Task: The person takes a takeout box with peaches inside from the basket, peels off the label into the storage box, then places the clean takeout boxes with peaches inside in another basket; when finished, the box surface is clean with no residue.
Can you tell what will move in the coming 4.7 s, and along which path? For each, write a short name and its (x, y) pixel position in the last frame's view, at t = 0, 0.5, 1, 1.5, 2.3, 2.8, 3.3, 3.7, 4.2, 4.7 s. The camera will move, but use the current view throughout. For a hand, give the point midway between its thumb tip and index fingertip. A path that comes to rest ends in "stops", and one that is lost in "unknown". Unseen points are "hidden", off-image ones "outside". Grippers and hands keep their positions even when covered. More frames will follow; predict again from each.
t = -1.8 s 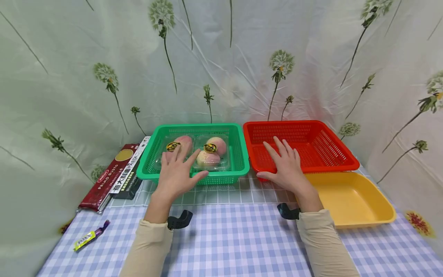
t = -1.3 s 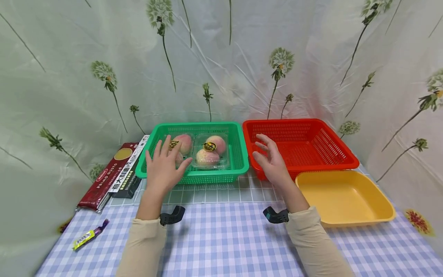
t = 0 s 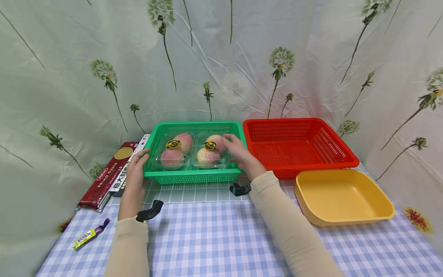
clear plastic box of yellowish peaches: (211, 151) (211, 151) (211, 149) (210, 150) (215, 139) (228, 148) (233, 174) (233, 198) (237, 211) (239, 204)
round black and gold label: (210, 145) (210, 145) (206, 144) (206, 143) (212, 133) (231, 140) (236, 169) (238, 195) (239, 209) (242, 199)
left hand: (143, 150) (142, 151) (143, 151) (142, 151) (140, 152) (138, 146) (177, 140) (203, 152) (220, 173) (224, 193)
right hand: (219, 137) (214, 146) (211, 145) (211, 145) (225, 135) (245, 144) (251, 164) (247, 179) (242, 187) (246, 181)

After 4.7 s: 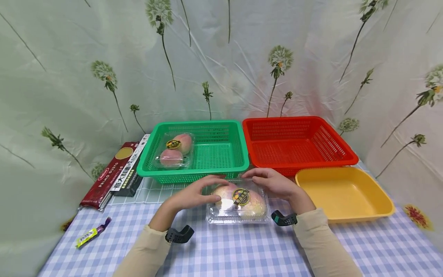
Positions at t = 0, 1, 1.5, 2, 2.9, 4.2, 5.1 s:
round black and gold label: (241, 197) (242, 195) (243, 195) (243, 195) (243, 196) (281, 179) (311, 183)
right hand: (245, 180) (247, 184) (244, 186) (241, 190) (240, 191) (276, 173) (307, 179)

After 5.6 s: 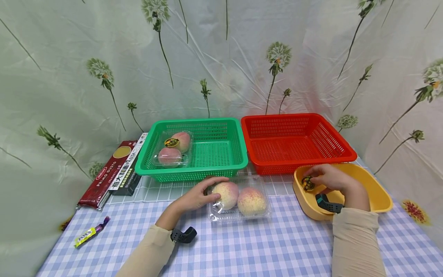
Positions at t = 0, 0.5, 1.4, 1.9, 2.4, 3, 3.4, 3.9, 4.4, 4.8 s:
clear plastic box of yellowish peaches: (239, 199) (239, 199) (242, 202) (242, 205) (246, 209) (257, 169) (263, 144) (279, 138) (282, 144) (289, 147)
left hand: (223, 189) (223, 189) (224, 182) (225, 187) (228, 190) (229, 160) (242, 137) (267, 129) (271, 142) (280, 153)
right hand: (306, 181) (309, 177) (340, 147) (336, 150) (334, 153) stops

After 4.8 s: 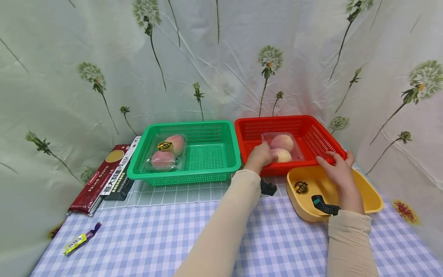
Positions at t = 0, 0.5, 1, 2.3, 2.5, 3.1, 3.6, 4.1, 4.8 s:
left hand: (273, 155) (277, 145) (274, 152) (178, 148) (166, 147) (133, 153) (134, 156) stops
right hand: (323, 154) (323, 155) (323, 155) (324, 155) (325, 155) (302, 144) (246, 150) (196, 151) (179, 151)

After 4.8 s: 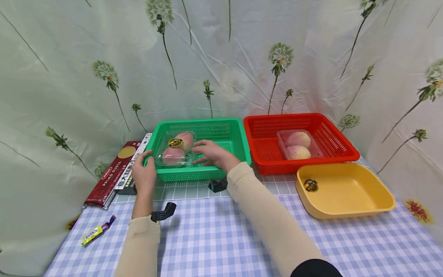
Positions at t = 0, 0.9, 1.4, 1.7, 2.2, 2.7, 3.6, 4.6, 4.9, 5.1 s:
clear plastic box of pink peaches: (178, 149) (187, 151) (198, 149) (200, 141) (218, 145) (232, 168) (238, 197) (241, 201) (243, 198) (243, 197)
round black and gold label: (175, 142) (181, 147) (191, 143) (197, 132) (217, 135) (235, 163) (238, 195) (242, 195) (245, 191) (245, 190)
left hand: (146, 153) (146, 153) (147, 154) (146, 154) (145, 155) (153, 144) (207, 166) (222, 195) (225, 191) (226, 190)
right hand: (189, 147) (192, 149) (205, 140) (216, 133) (239, 137) (253, 153) (249, 175) (257, 179) (250, 185) (246, 185)

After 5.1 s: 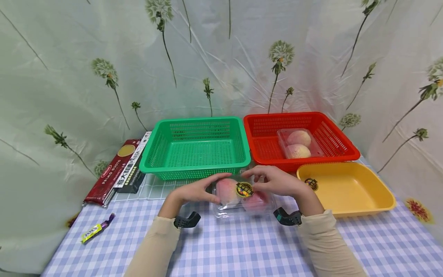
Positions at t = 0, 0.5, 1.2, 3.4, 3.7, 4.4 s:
clear plastic box of pink peaches: (242, 196) (242, 196) (242, 196) (243, 196) (243, 196) (246, 209)
round black and gold label: (244, 189) (244, 190) (250, 191) hidden (327, 182) (327, 182)
left hand: (226, 189) (226, 189) (225, 189) (225, 188) (225, 186) (226, 178)

